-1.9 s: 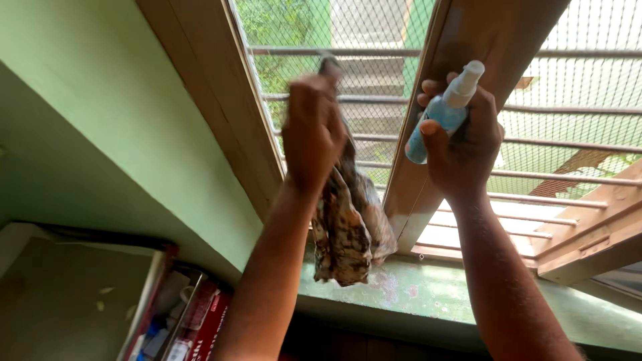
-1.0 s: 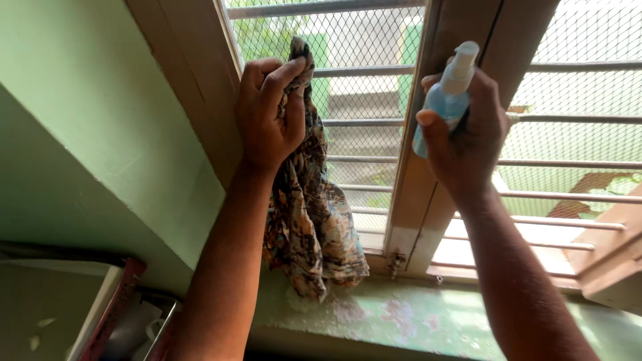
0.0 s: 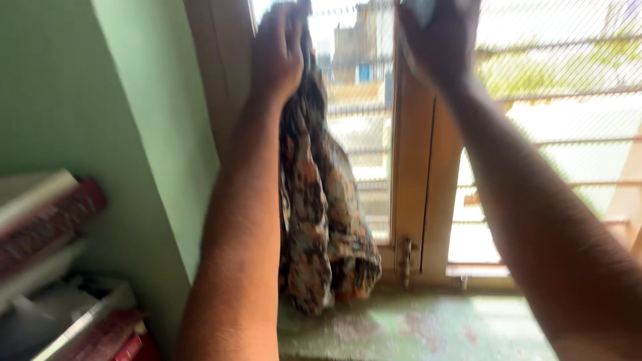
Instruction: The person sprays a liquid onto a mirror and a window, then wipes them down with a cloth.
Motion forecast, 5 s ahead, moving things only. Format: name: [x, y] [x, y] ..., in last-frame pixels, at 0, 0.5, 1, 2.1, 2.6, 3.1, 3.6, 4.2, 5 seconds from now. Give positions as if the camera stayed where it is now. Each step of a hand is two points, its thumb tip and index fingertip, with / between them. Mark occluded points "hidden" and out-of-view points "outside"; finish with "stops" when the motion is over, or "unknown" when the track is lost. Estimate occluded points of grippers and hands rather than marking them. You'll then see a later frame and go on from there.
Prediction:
patterned cloth: [321, 201] [327, 198] [318, 212] [291, 209] [282, 220] [281, 237] [292, 237] [308, 191] [323, 194]
small blue spray bottle: [419, 10] [410, 10] outside [396, 27] [387, 99] [370, 181] [438, 39] outside outside
left hand: [296, 23]/[291, 12] [303, 29]/[299, 11] [282, 41]/[279, 27] [242, 56]/[247, 39] [234, 73]/[240, 54] [234, 87]/[244, 68] [267, 77]/[262, 60] [261, 1]/outside outside
right hand: [396, 11]/outside [389, 19]/outside outside [379, 37]/outside [371, 120]/[347, 74] [355, 191]/[327, 169] outside/[444, 2] outside outside

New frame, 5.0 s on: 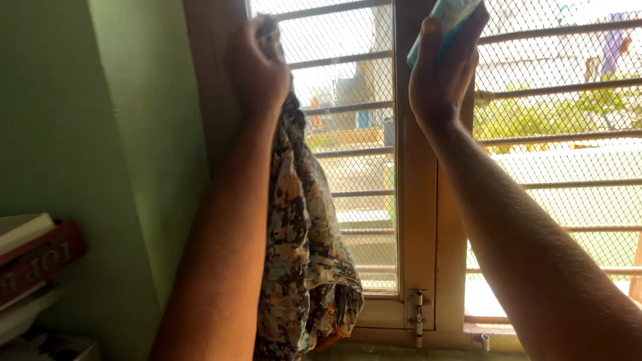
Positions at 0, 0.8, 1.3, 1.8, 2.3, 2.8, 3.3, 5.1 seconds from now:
patterned cloth: [303, 231] [341, 225] [356, 246] [299, 254] [296, 261] [342, 276] [368, 260] [296, 326]
small blue spray bottle: [446, 20] [433, 44] [449, 49] [439, 55] [428, 62] [417, 69] [443, 63] [404, 134]
left hand: [268, 34]/[263, 20] [270, 51]/[266, 30] [375, 69]/[386, 35] [271, 85]/[286, 63] [268, 87]/[268, 57] [367, 109]/[380, 83] [334, 74]/[342, 64] [254, 161]/[251, 144]
right hand: [432, 29]/[468, 3] [427, 34]/[447, 19] [435, 36]/[456, 30] unknown

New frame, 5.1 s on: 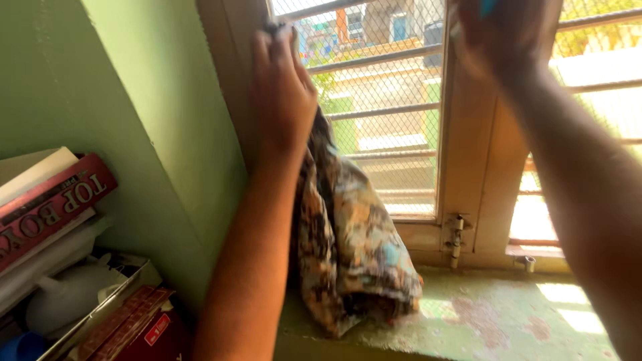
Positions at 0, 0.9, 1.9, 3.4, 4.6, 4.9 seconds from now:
patterned cloth: [346, 231] [403, 245] [369, 227] [412, 307] [363, 294] [372, 292]
small blue spray bottle: [485, 8] [498, 33] [475, 53] [459, 128] [466, 153] [433, 166]
left hand: [294, 51]/[289, 27] [408, 82]/[410, 62] [300, 89]/[303, 69] [386, 220]/[397, 211] [307, 215]/[312, 205] [329, 227]/[339, 218]
right hand: outside/[477, 4] [467, 53]/[491, 7] [447, 66]/[469, 33] [443, 125]/[450, 116] [436, 170]/[463, 150] [415, 183]/[433, 149]

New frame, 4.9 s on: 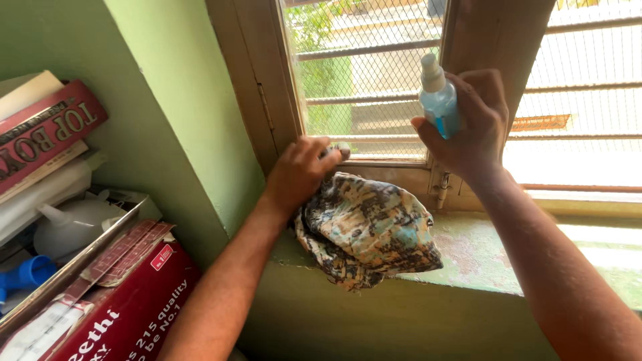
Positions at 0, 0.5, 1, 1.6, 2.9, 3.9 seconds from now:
patterned cloth: [363, 226] [383, 233] [404, 237] [429, 167] [393, 188] [434, 208]
small blue spray bottle: [438, 98] [484, 88] [483, 92] outside outside outside
left hand: [326, 162]/[338, 154] [358, 166]/[369, 154] [408, 166]/[422, 154] outside [315, 56]/[314, 32] [397, 66]/[411, 48]
right hand: [417, 117]/[441, 79] [448, 111]/[480, 67] [446, 111]/[479, 68] outside outside [480, 7]/outside

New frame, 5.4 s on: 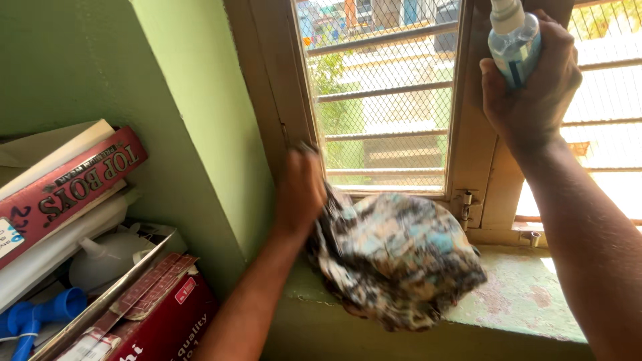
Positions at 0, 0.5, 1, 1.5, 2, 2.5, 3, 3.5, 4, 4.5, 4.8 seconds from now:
patterned cloth: [391, 253] [397, 274] [418, 271] [448, 257] [433, 251] [377, 206] [390, 259] [461, 239] [431, 223] [434, 251] [435, 214]
small blue spray bottle: [514, 42] [505, 54] [518, 53] [522, 54] [530, 52] [540, 44] [586, 30] [558, 37] [540, 29] [561, 31] [557, 26]
wood-framed glass window shutter: [379, 85] [379, 85] [379, 85] [379, 85] [379, 85] [379, 85] [379, 85] [400, 46] [364, 51] [383, 39] [366, 31]
left hand: [316, 169]/[317, 158] [382, 192]/[393, 183] [427, 153]/[436, 146] [428, 115]/[439, 87] [443, 109]/[448, 100] [323, 29]/[313, 25] [358, 127]/[357, 119] [466, 52]/[467, 30] [425, 31]/[433, 9] [431, 86]/[429, 81] outside
right hand: [497, 70]/[537, 27] [482, 70]/[525, 39] [489, 73]/[541, 41] [488, 73]/[545, 42] [492, 72]/[547, 42] [504, 67]/[559, 36] [536, 57]/[576, 40] [531, 51]/[534, 64] [532, 29]/[519, 27] [557, 23]/[534, 23] [557, 28]/[531, 24]

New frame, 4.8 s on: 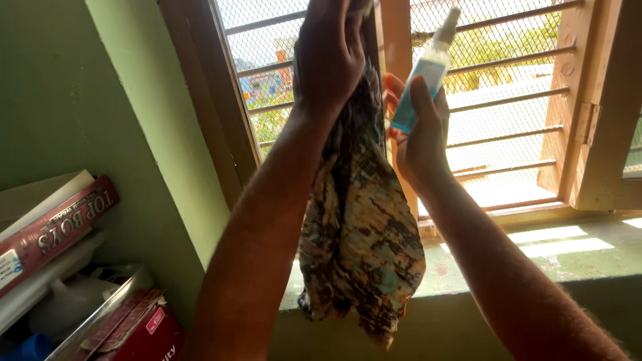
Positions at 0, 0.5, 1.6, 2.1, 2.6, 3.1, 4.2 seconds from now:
patterned cloth: [359, 221] [302, 258] outside outside outside outside outside
small blue spray bottle: [425, 76] [327, 70] [193, 127] [188, 156] [191, 172] [157, 167] [117, 11]
wood-framed glass window shutter: [281, 95] [155, 2] [138, 164] [127, 194] [109, 201] [77, 188] [39, 40]
left hand: [355, 7]/outside [245, 41]/outside [24, 135]/[23, 127] outside outside [42, 303]/[44, 273] outside
right hand: [422, 80]/[412, 73] [324, 66]/[307, 73] [184, 133]/[176, 130] [179, 175]/[175, 169] [181, 190]/[180, 176] [146, 187]/[147, 169] [100, 27]/[118, 13]

